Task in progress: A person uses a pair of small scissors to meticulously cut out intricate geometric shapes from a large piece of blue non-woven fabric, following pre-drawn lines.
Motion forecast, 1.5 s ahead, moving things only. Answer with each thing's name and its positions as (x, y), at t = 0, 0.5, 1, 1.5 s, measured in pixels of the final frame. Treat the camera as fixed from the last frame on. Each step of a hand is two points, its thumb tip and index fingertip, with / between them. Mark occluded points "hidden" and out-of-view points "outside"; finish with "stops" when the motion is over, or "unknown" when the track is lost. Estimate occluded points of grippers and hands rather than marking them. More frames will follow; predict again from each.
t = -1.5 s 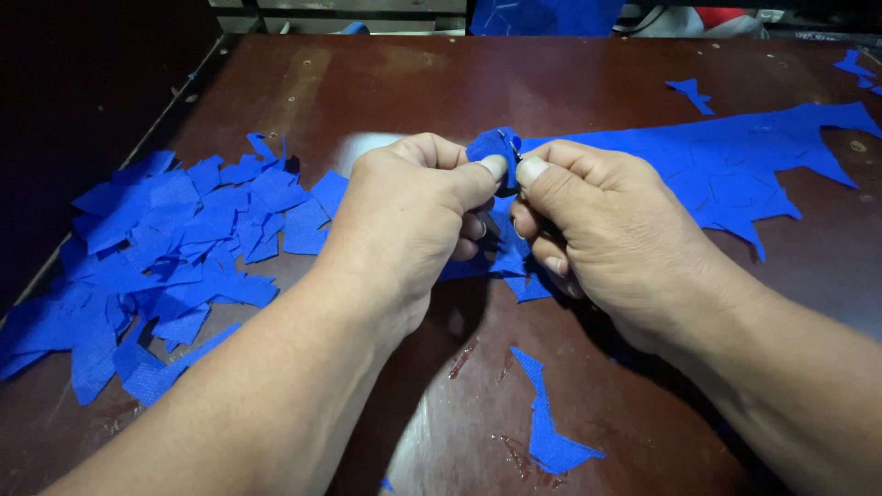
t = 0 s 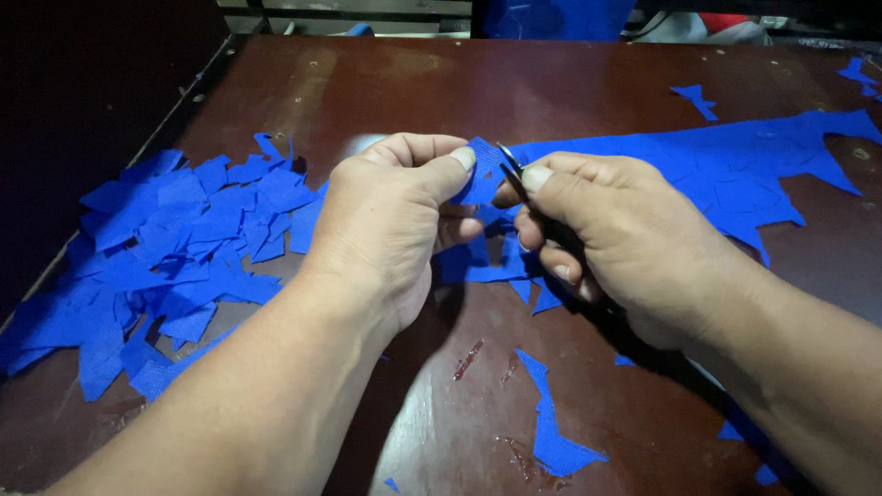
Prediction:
small blue fabric piece: (481, 171) (485, 176) (487, 179) (494, 185)
left hand: (473, 156)/(467, 150) (480, 160)/(471, 156) (484, 165)/(478, 163) (493, 164)/(487, 172)
right hand: (528, 173)/(505, 201) (518, 175)/(518, 216) (518, 177)/(517, 216) (521, 169)/(527, 213)

